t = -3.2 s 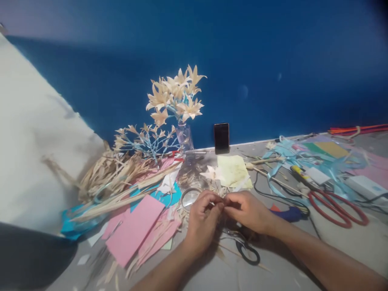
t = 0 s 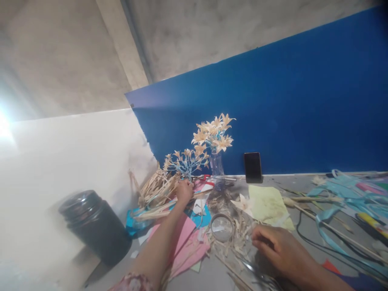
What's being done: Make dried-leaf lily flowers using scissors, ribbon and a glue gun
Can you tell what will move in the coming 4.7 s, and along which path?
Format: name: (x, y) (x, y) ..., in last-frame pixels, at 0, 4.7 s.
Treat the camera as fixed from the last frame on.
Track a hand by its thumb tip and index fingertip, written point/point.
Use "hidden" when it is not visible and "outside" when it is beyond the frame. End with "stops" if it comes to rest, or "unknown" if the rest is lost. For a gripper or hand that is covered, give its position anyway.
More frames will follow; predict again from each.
sparse lily branch with blue stems: (185, 163) (173, 168)

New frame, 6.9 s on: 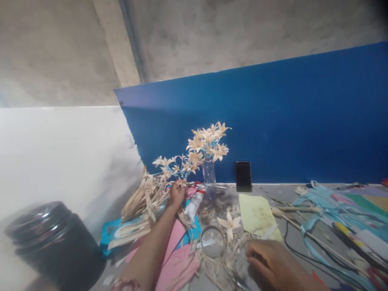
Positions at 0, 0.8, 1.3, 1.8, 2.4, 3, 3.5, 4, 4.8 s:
single dried-leaf lily on a wire stem: (229, 223) (230, 225) (228, 226) (231, 214) (235, 199) hidden hidden (224, 197) (230, 194)
long light blue ribbon: (308, 234) (308, 234) (308, 234) (308, 234) (308, 234) (308, 234) (308, 234) (308, 234) (314, 226)
right hand: (249, 259)/(253, 267) (250, 261)/(253, 269) (250, 263)/(254, 272) (255, 260)/(253, 266) (250, 267)/(249, 267) (248, 273)/(249, 271) (277, 245)/(275, 246) (371, 253)/(369, 259) (317, 241)/(328, 252)

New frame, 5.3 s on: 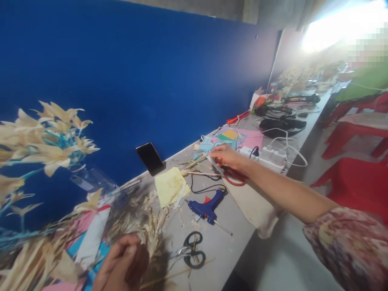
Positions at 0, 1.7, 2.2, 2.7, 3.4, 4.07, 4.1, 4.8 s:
single dried-leaf lily on a wire stem: (91, 202) hidden hidden outside (63, 204) outside outside outside
large red-handled scissors: (230, 175) (234, 174) (248, 172) (210, 239) (166, 285) outside outside (172, 289)
long light blue ribbon: (212, 160) hidden (134, 252) (130, 283) (184, 225) stops
right hand: (207, 154)/(209, 159) (237, 174)/(238, 174) (243, 174)/(244, 173) (204, 254)/(202, 244) outside/(181, 290) outside/(170, 267) outside/(170, 269) outside/(176, 276)

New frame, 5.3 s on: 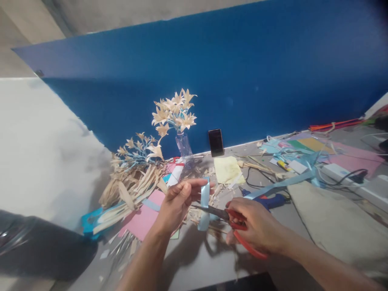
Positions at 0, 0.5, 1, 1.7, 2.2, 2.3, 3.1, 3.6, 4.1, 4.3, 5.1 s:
single dried-leaf lily on a wire stem: (156, 150) (158, 150) (164, 153) (168, 159) (147, 164) (167, 163) (178, 146) (194, 148) (208, 154) (202, 155) (196, 158)
large red-handled scissors: (233, 221) (233, 219) (229, 224) (226, 235) (316, 190) (323, 190) (306, 186) stops
long light blue ribbon: (279, 184) (279, 184) (279, 184) (264, 188) (248, 199) (248, 197) (238, 203) (267, 164) stops
short light blue ribbon piece: (205, 205) (204, 206) (202, 198) (206, 201) (187, 206) (196, 201) (208, 179) (212, 182) (215, 187) (222, 179) (220, 189)
left hand: (192, 184)/(206, 183) (190, 177)/(204, 178) (196, 184)/(199, 198) (204, 190)/(205, 207) (189, 192)/(186, 213) (197, 189)/(192, 209) (205, 171)/(210, 186) (213, 176)/(213, 192) (220, 181)/(219, 196) (213, 179)/(214, 195) (208, 180)/(212, 187)
right hand: (228, 232)/(239, 225) (220, 225)/(230, 227) (216, 230)/(225, 236) (235, 225)/(216, 257) (307, 182)/(317, 194) (311, 187)/(324, 197) (228, 180)/(230, 182) (237, 172)/(233, 167) (216, 186)/(218, 184) (224, 172)/(228, 174) (217, 186)/(222, 190)

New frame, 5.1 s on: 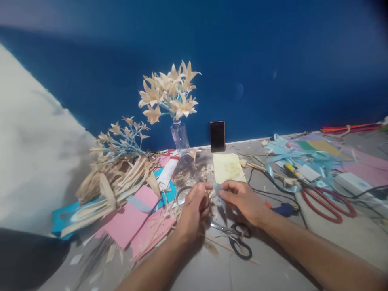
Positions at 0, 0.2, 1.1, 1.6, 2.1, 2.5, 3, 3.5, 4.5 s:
single dried-leaf lily on a wire stem: (193, 154) (203, 154) (226, 166) (223, 169) (221, 168) (219, 164) (220, 164) (222, 164) (221, 171)
short light blue ribbon piece: (219, 195) (224, 180) (226, 188) (223, 195) (224, 193) (225, 189) (227, 189) (227, 190) (224, 197)
left hand: (205, 184)/(209, 192) (207, 186)/(213, 193) (221, 195)/(226, 204) (226, 205)/(225, 212) (224, 206)/(222, 207) (223, 201)/(220, 203) (222, 200)/(218, 203) (224, 200)/(220, 204) (227, 202)/(221, 202)
right hand: (216, 192)/(222, 196) (223, 181)/(227, 186) (223, 181)/(228, 187) (220, 186)/(224, 192) (220, 187)/(222, 192) (222, 180)/(227, 187) (222, 181)/(226, 187) (223, 182)/(226, 187) (220, 187)/(225, 196)

